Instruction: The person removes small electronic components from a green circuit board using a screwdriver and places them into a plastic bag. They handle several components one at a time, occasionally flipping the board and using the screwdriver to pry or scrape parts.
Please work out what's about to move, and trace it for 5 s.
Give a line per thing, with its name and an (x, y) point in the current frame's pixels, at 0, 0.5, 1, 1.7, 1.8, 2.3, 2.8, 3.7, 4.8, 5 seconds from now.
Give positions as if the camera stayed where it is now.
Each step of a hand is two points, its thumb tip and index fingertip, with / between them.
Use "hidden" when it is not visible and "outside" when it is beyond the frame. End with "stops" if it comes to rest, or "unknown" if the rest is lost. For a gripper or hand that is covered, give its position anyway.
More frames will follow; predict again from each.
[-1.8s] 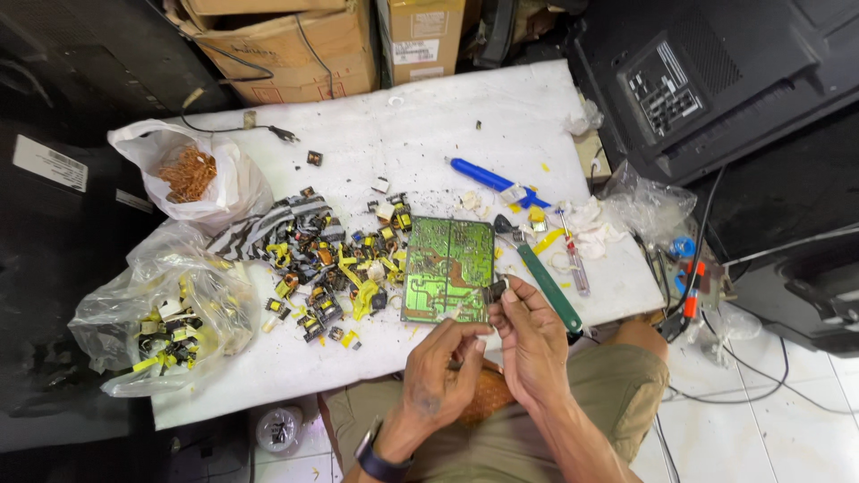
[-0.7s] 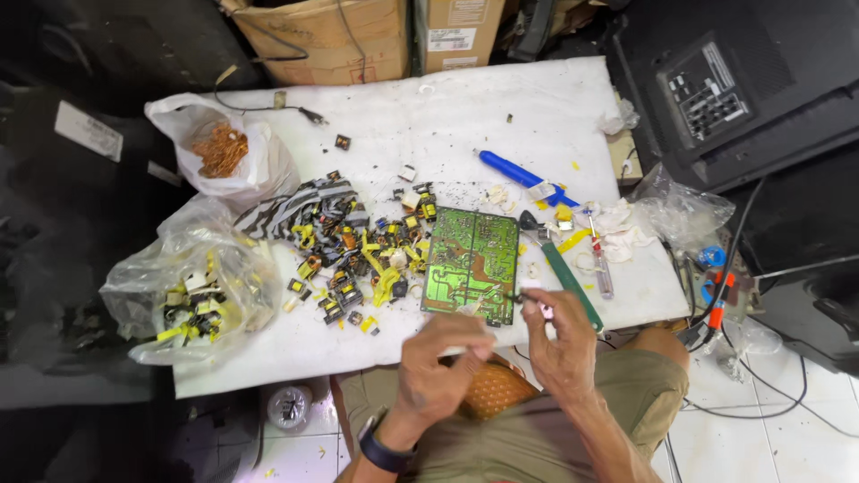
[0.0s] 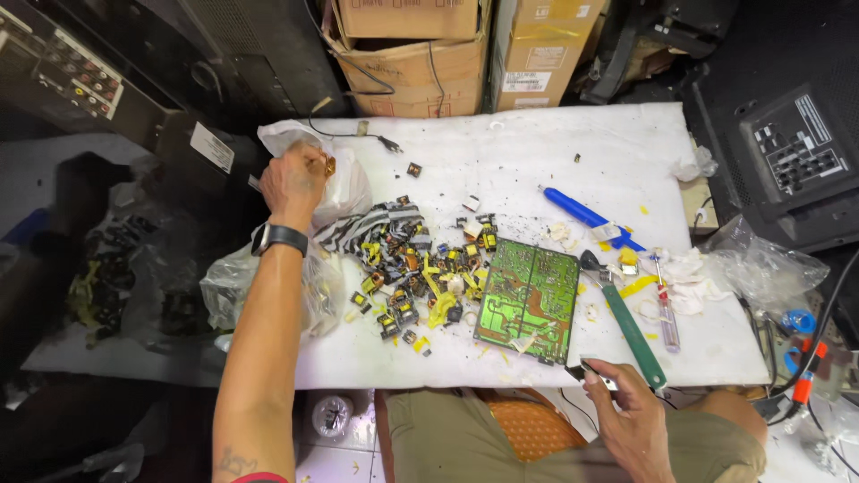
green circuit board: (528, 301) (528, 301) (528, 301) (528, 301) (528, 301) (528, 301) (528, 301) (531, 301) (516, 299) (503, 280)
small black ferrite piece: (576, 372) (586, 360) (584, 368) (582, 368) (584, 370) (586, 382) (605, 346) (599, 296) stops
small metal cutter blade: (600, 377) (610, 364) (607, 370) (604, 369) (606, 370) (614, 386) (638, 359) (584, 344) (593, 347) (581, 355)
left hand: (312, 163)/(320, 164) (322, 147)/(307, 137) (424, 228)/(412, 231) (317, 153)/(316, 163) (316, 144)/(301, 148) (331, 179)/(321, 159) (309, 177)/(300, 169) (499, 325)/(478, 303) (474, 336)/(469, 318) (463, 318)/(462, 301)
right hand: (592, 377)/(586, 364) (601, 363)/(599, 352) (599, 368)/(597, 356) (597, 369)/(594, 356) (599, 371)/(597, 357) (606, 385)/(600, 373) (626, 349)/(622, 337) (572, 340)/(581, 330) (605, 351)/(591, 335) (566, 359)/(578, 336)

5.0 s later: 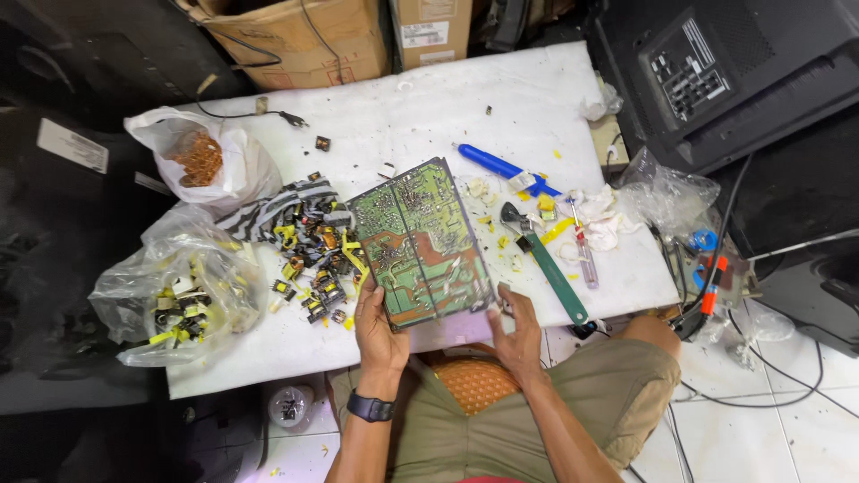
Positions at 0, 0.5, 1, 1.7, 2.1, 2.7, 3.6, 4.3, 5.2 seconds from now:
green circuit board: (420, 243) (350, 273) (398, 271) (460, 284) stops
black and yellow transformer: hidden hidden hidden hidden hidden (325, 295) (316, 298) (320, 299) (339, 311)
small metal cutter blade: (505, 305) hidden hidden (531, 287) (525, 288) (523, 289) stops
left hand: (381, 287)/(379, 271) (379, 289)/(418, 270) (398, 295)/(436, 296) (411, 295)/(418, 292) (333, 292)/(299, 270) (295, 269)/(287, 264) (332, 303)/(302, 292) (300, 310)/(325, 294) (355, 325)/(315, 306)
right hand: (491, 310)/(501, 287) (500, 288)/(522, 261) (483, 296)/(494, 273) (520, 287)/(528, 273) (512, 288)/(522, 272) (512, 286)/(519, 270) (509, 287)/(512, 273) stops

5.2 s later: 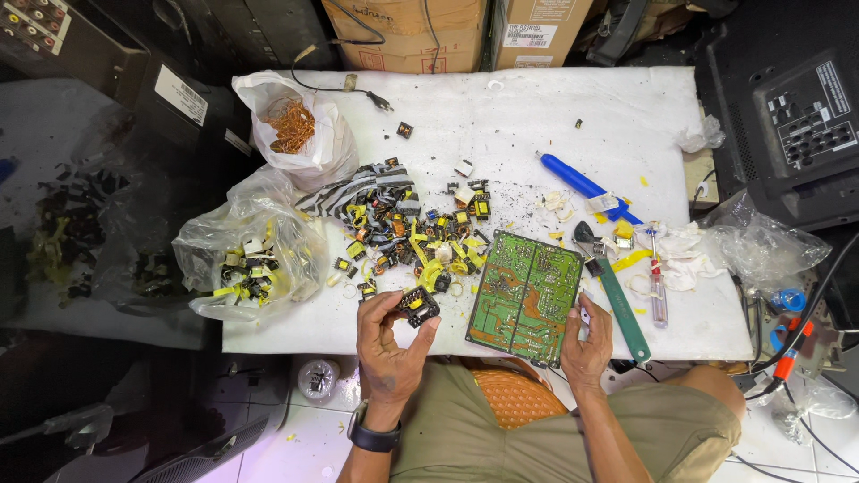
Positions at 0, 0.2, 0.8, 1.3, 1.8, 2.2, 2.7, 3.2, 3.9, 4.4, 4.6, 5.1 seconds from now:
red and clear screwdriver: (658, 282) (658, 282) (658, 282) (658, 282) (683, 278) (688, 266) (621, 304) (570, 348) (538, 370) (532, 369) (542, 372) (564, 325)
black and yellow transformer: (419, 306) (420, 306) (486, 313) (548, 313) (540, 284) (534, 287) (524, 275) (520, 274) (509, 306) (511, 302) (509, 301) (519, 304)
small metal cutter blade: (584, 315) (585, 315) (603, 300) (632, 274) (625, 272) stops
left hand: (432, 322)/(398, 297) (433, 320)/(401, 295) (488, 327)/(472, 299) (552, 317)/(538, 298) (545, 288)/(537, 270) (536, 302)/(528, 276) (536, 285)/(514, 260) (496, 279)/(495, 270) (526, 292)/(522, 300) (519, 283)/(523, 306) (519, 289)/(516, 309) (521, 290)/(523, 310)
right hand: (576, 314)/(583, 298) (576, 313)/(583, 297) (600, 298)/(597, 280) (655, 286)/(661, 277) (679, 294)/(688, 270) (685, 284)/(690, 260) (623, 322)/(621, 292) (574, 373)/(578, 338) (530, 381)/(538, 339) (522, 381)/(533, 340) (535, 382)/(535, 341) (552, 335)/(569, 298)

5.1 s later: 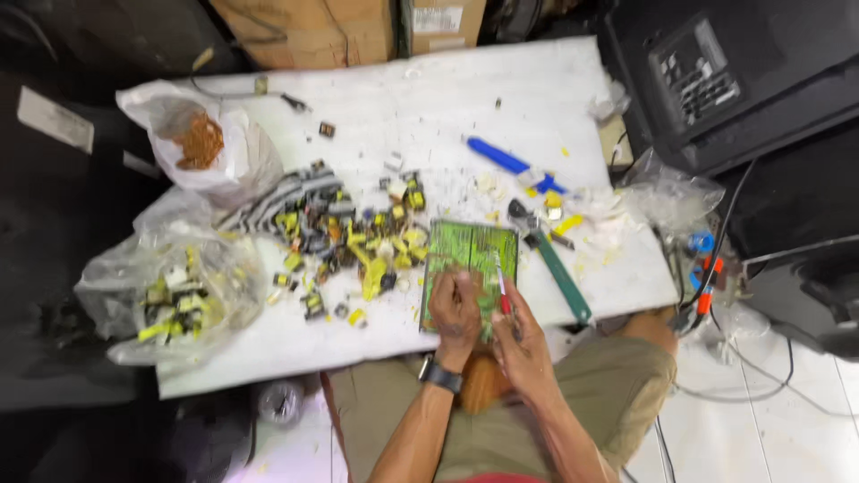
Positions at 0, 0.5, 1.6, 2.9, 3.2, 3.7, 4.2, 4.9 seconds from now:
red and clear screwdriver: (506, 303) (538, 238) (467, 294) (524, 290) (487, 304) (510, 312) stops
black and yellow transformer: (456, 291) (466, 307) (466, 307) (466, 307) (472, 312) (489, 315) (484, 315) (481, 320)
handful of yellow tape and black scraps: hidden (401, 257) (394, 310) (169, 296) (176, 302) hidden hidden hidden
bunch of yellow tape strips: hidden hidden hidden (348, 281) (348, 281) (358, 275) (190, 280) (168, 300)
left hand: (462, 276)/(468, 296) (411, 265)/(410, 248) (377, 293)/(390, 289) (155, 298)/(148, 296) (189, 295)/(167, 284) (376, 283)/(367, 265) (173, 296)/(166, 278) (370, 289)/(381, 261)
right hand: (496, 315)/(508, 276) (529, 248)/(537, 237) (445, 308)/(450, 298) (508, 298)/(517, 287) (467, 318)/(485, 297) (486, 324)/(501, 306) stops

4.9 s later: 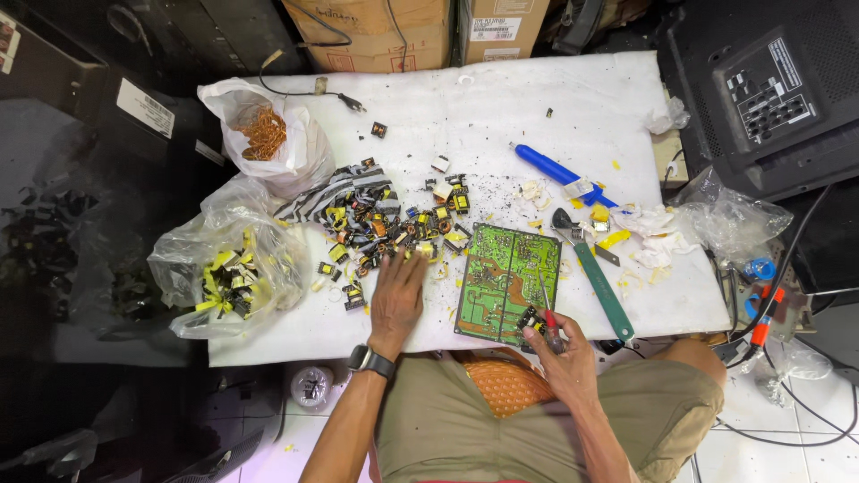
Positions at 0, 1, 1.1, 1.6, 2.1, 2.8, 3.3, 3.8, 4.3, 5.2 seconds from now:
red and clear screwdriver: (550, 321) (551, 317) (545, 316) (545, 316) (536, 318) (531, 321) (544, 316) (543, 305) (553, 310) (555, 346)
black and yellow transformer: (532, 322) (536, 313) (532, 313) (534, 315) (523, 318) (520, 326) (540, 318) (565, 298) (557, 288) (585, 296)
handful of yellow tape scraps: hidden hidden hidden hidden (405, 292) (410, 301) (235, 254) (246, 273) stops
left hand: (413, 284)/(427, 257) (409, 242)/(408, 234) (422, 251)/(425, 241) (415, 245)/(420, 241) (399, 257)/(400, 266) (450, 300)/(427, 307) (237, 225)/(232, 259) (396, 275)/(392, 256) (503, 292)/(504, 274) (511, 305)/(509, 281)
right hand: (529, 329)/(539, 315) (528, 325)/(540, 314) (524, 325)/(533, 313) (520, 329)/(536, 314) (513, 329)/(528, 313) (508, 333)/(523, 316) (523, 325)/(532, 309) (510, 318)/(533, 286) (541, 326)/(550, 292) (560, 356)/(541, 325)

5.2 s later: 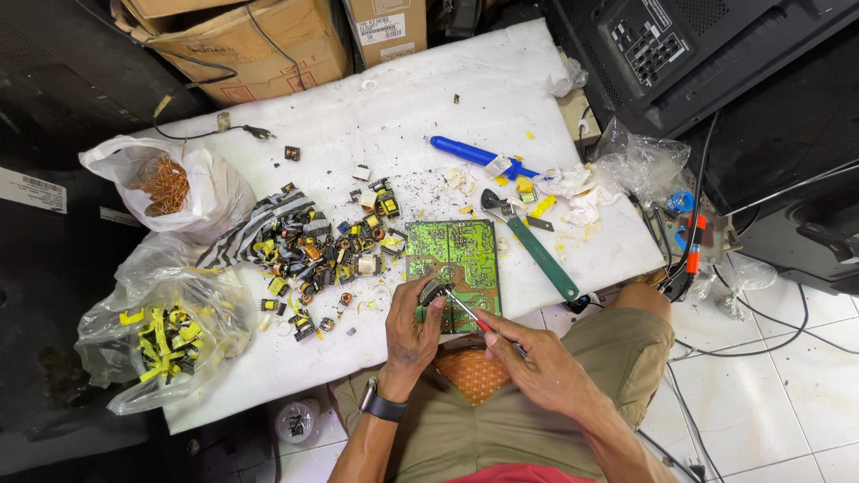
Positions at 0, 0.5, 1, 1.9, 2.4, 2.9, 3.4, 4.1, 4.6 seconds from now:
red and clear screwdriver: (487, 330) (487, 342) (486, 355) (480, 342) (482, 310) (469, 311) (464, 333) (469, 322) (469, 273)
black and yellow transformer: (432, 293) (438, 304) (439, 319) (442, 317) (443, 302) (434, 307) (426, 304) (427, 305) (400, 309)
left hand: (438, 300)/(433, 277) (442, 309)/(435, 286) (433, 286)/(467, 320) (427, 294)/(459, 311) (423, 297)/(444, 279) (409, 289)/(450, 309) (405, 291)/(424, 294) (398, 305)/(424, 296) (393, 307)/(406, 303)
right hand: (491, 339)/(473, 312) (484, 353)/(468, 314) (484, 365)/(466, 333) (471, 344)/(481, 361) (448, 318)/(457, 304) (458, 312)/(454, 286) (459, 335)/(444, 306) (461, 311)/(449, 292) (452, 279)/(458, 256)

